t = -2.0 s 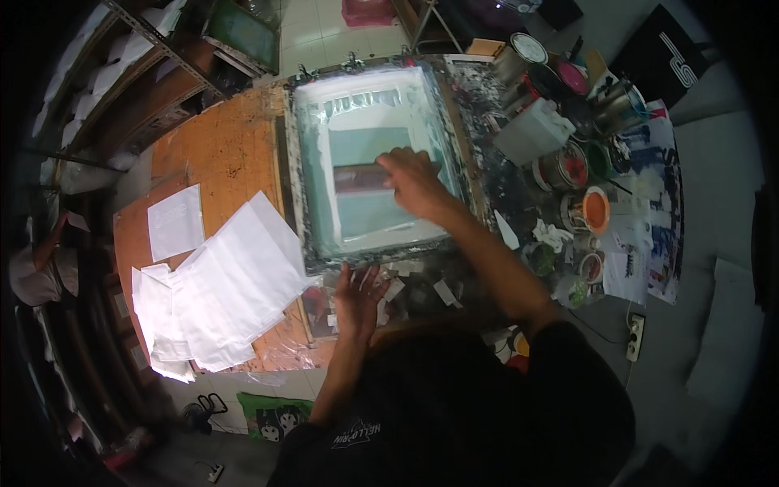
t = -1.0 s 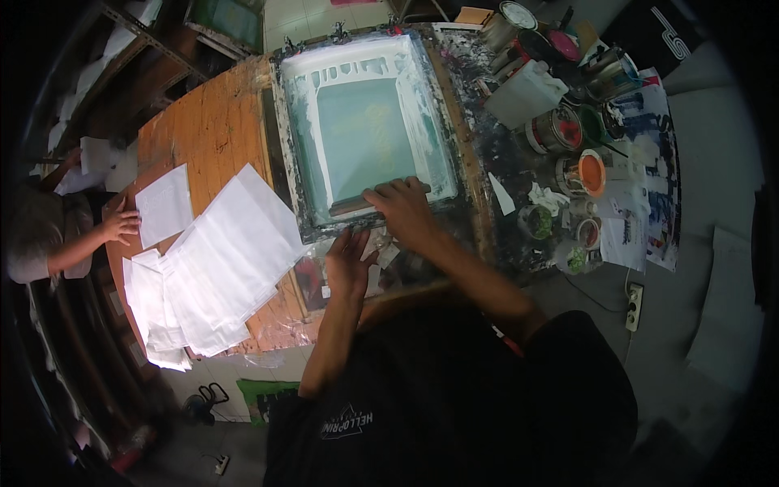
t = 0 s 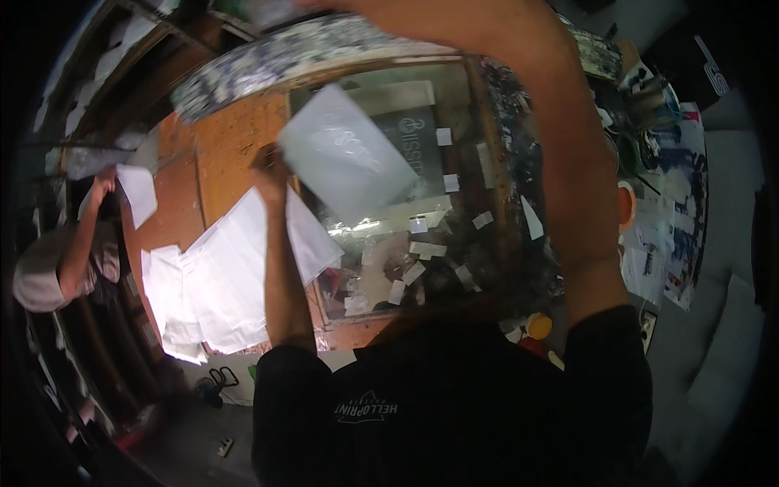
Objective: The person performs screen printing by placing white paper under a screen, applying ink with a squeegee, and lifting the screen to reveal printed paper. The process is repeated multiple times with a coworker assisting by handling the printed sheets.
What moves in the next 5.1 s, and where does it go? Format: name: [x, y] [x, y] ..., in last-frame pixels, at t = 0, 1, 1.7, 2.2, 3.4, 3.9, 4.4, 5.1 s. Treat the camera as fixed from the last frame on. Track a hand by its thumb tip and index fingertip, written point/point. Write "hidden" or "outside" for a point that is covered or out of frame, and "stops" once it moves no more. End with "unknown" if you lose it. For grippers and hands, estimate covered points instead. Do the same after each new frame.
squeegee: [357, 58] outside [394, 196] [402, 191] [407, 152] outside outside outside
hinged printing screen frame: [377, 37] [342, 31] [417, 135] [401, 143] [409, 120] [396, 30] [374, 30] [389, 25]
white sheet: [348, 152] [199, 192] [199, 192] [199, 192] [199, 192] [199, 192] [199, 192] hidden
white sheet: hidden [393, 156] hidden hidden hidden [396, 158] [207, 222] [207, 222]
white sheet: hidden hidden hidden hidden hidden hidden [296, 217] [400, 157]
left hand: [278, 151]/[277, 148] [411, 208]/[398, 185] [353, 258]/[363, 233] [362, 242]/[375, 244] [341, 237]/[342, 212] [343, 135]/[343, 132] [343, 250]/[318, 229] [409, 213]/[397, 188]
right hand: outside/[418, 13] outside [367, 203]/[385, 174] [409, 200]/[386, 177] [383, 189]/[391, 128] outside outside outside

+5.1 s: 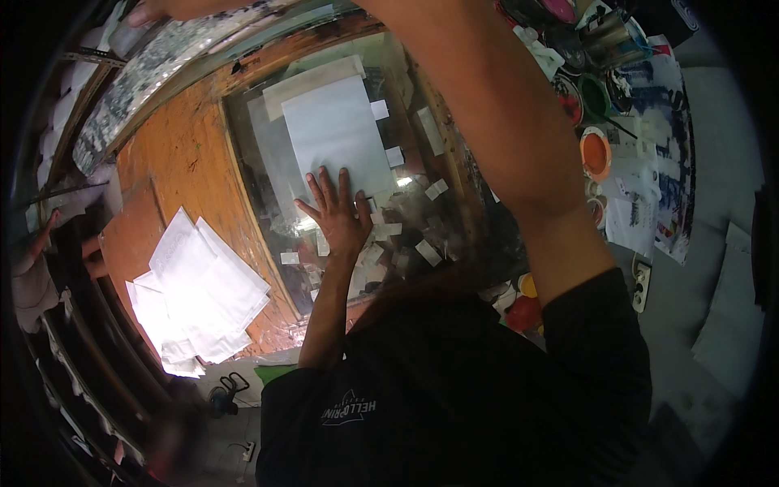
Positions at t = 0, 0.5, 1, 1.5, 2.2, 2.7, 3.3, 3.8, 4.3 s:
squeegee: [136, 27] [294, 145] [318, 55] [352, 193] [248, 102] hidden hidden [128, 42] [193, 43]
hinged printing screen frame: [237, 27] [313, 101] [334, 126] [334, 126] [307, 84] [248, 36] [290, 15] [224, 34] [290, 46]
white sheet: [337, 140] [330, 198] hidden hidden [322, 178] [280, 150] [142, 242] stops
white sheet: hidden hidden hidden hidden hidden hidden [259, 196] [337, 135] [333, 149]
left hand: [359, 195]/[341, 172] [337, 234]/[301, 206] [322, 241]/[332, 235] [319, 242]/[327, 231] [242, 155]/[241, 141] [225, 157]/[224, 156] [329, 195]/[310, 174] [356, 183]/[335, 163] [358, 195]/[338, 172]
right hand: [178, 3]/[221, 2] [255, 153]/[244, 92] [325, 61]/[311, 57] [362, 201]/[339, 191] [203, 125]/[243, 77] [157, 8]/outside [138, 31]/outside [136, 16]/outside [171, 36]/[227, 21]

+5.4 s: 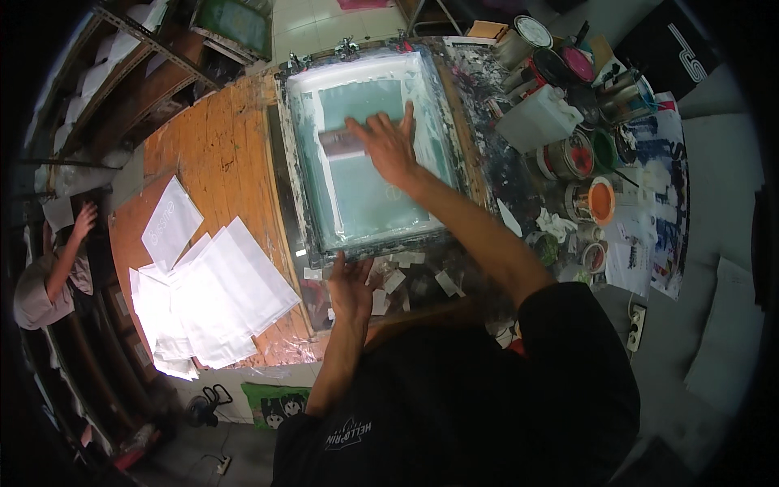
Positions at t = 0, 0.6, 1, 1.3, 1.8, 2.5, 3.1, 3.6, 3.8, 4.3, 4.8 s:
squeegee: [365, 138] [385, 217] [354, 84] [300, 1] outside outside [330, 49] [374, 90] [366, 94] [388, 228] [381, 200]
hinged printing screen frame: [371, 152] [371, 152] [381, 101] [345, 50] [338, 32] [328, 38] [367, 83] [373, 156] [373, 156] [373, 156] [374, 142]
white sheet: hidden hidden [382, 186] [379, 166] [173, 237] stops
left hand: [337, 254]/[354, 255] [335, 260]/[347, 261] [303, 157]/[304, 149] [338, 141]/[336, 133] [211, 288]/[186, 297] [391, 201]/[373, 179] [391, 226]/[379, 201] [344, 256]/[354, 254] [346, 264]/[356, 262] [344, 260]/[353, 254] [311, 261]/[321, 256]
right hand: [371, 139]/[349, 119] [389, 224]/[360, 204] [309, 108]/[324, 54] outside outside outside [303, 66]/[337, 53] [384, 93]/[373, 86] [370, 98]/[359, 91] [397, 237]/[378, 223] [351, 222]/[366, 184]

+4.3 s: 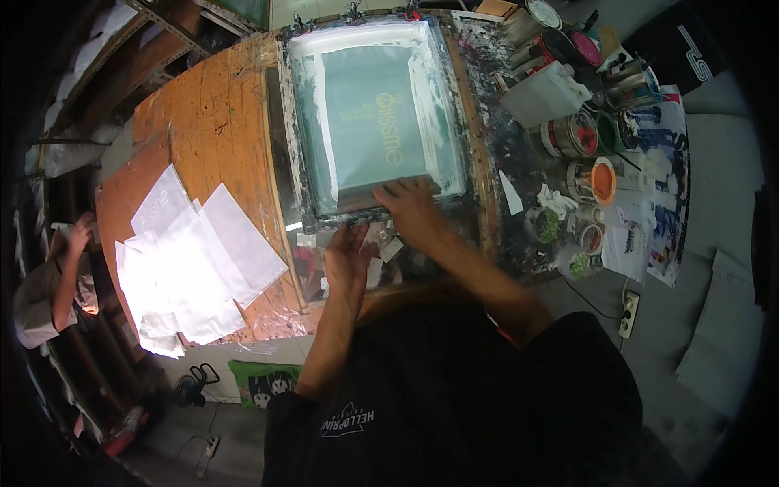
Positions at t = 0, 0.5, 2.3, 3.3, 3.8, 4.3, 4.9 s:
squeegee: [387, 194] [390, 152] outside [384, 179] [364, 88] [385, 167] outside
hinged printing screen frame: [375, 122] [380, 100] outside [376, 117] [376, 117] [376, 117] [381, 28]
left hand: [339, 226]/[349, 221] [308, 219]/[320, 214] [387, 188]/[372, 164] [339, 217]/[351, 220] [338, 219]/[351, 228] [336, 222]/[353, 220] [322, 92]/[322, 91]
right hand: [397, 203]/[377, 188] [356, 174]/[374, 135] outside [390, 177]/[364, 151] [370, 92]/[348, 71] [391, 166]/[361, 143] outside

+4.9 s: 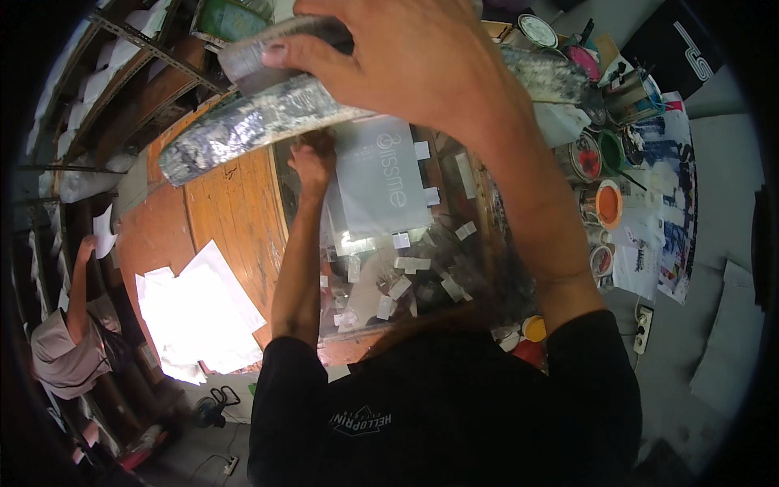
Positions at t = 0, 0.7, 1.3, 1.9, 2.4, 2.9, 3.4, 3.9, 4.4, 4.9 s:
squeegee: [329, 43] outside outside [250, 9] [290, 34] [378, 123] [374, 146] [389, 236] [326, 62] [308, 48]
hinged printing screen frame: [365, 85] [352, 37] [352, 44] [322, 46] [369, 69] [377, 159] [377, 159] [377, 159] [365, 96] [368, 48]
white sheet: [379, 178] [164, 237] stops
white sheet: hidden hidden [255, 248] [378, 164] [381, 174] hidden hidden hidden [379, 180] [258, 207]
left hand: [324, 136]/[324, 134] [181, 296]/[172, 300] [279, 267]/[250, 264] [397, 216]/[377, 194] [397, 230]/[383, 207] [352, 264]/[361, 256] [354, 266]/[367, 260] [354, 266]/[361, 258] [321, 139]/[317, 130] [206, 218]/[202, 219]
right hand: [289, 30]/[325, 9] outside outside outside/[340, 0] [298, 25]/[333, 35] [385, 133]/[371, 122] [383, 155]/[364, 146] [391, 250]/[377, 229] [289, 70]/[354, 63] [238, 4]/outside

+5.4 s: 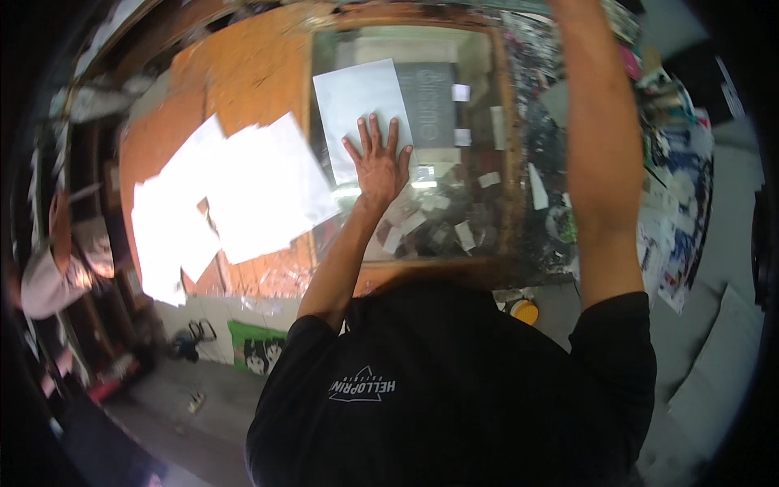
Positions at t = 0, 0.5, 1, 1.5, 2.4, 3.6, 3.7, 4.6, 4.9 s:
squeegee: outside outside outside [415, 152] [415, 87] hidden hidden outside outside
hinged printing screen frame: [487, 4] outside [439, 32] [417, 91] [417, 91] outside outside outside outside
white sheet: [363, 119] [416, 101] [423, 116] hidden hidden [266, 114] [212, 119] stops
left hand: [405, 150]/[393, 123] [419, 153]/[406, 128] [405, 159]/[391, 132] [366, 181]/[374, 190] [365, 186]/[370, 193] [219, 133]/[208, 137] [209, 171]/[185, 179] [419, 158]/[409, 133] [422, 158]/[416, 132]
right hand: outside outside [370, 12]/outside [417, 155]/[400, 123] [420, 96]/[398, 69] outside outside outside outside

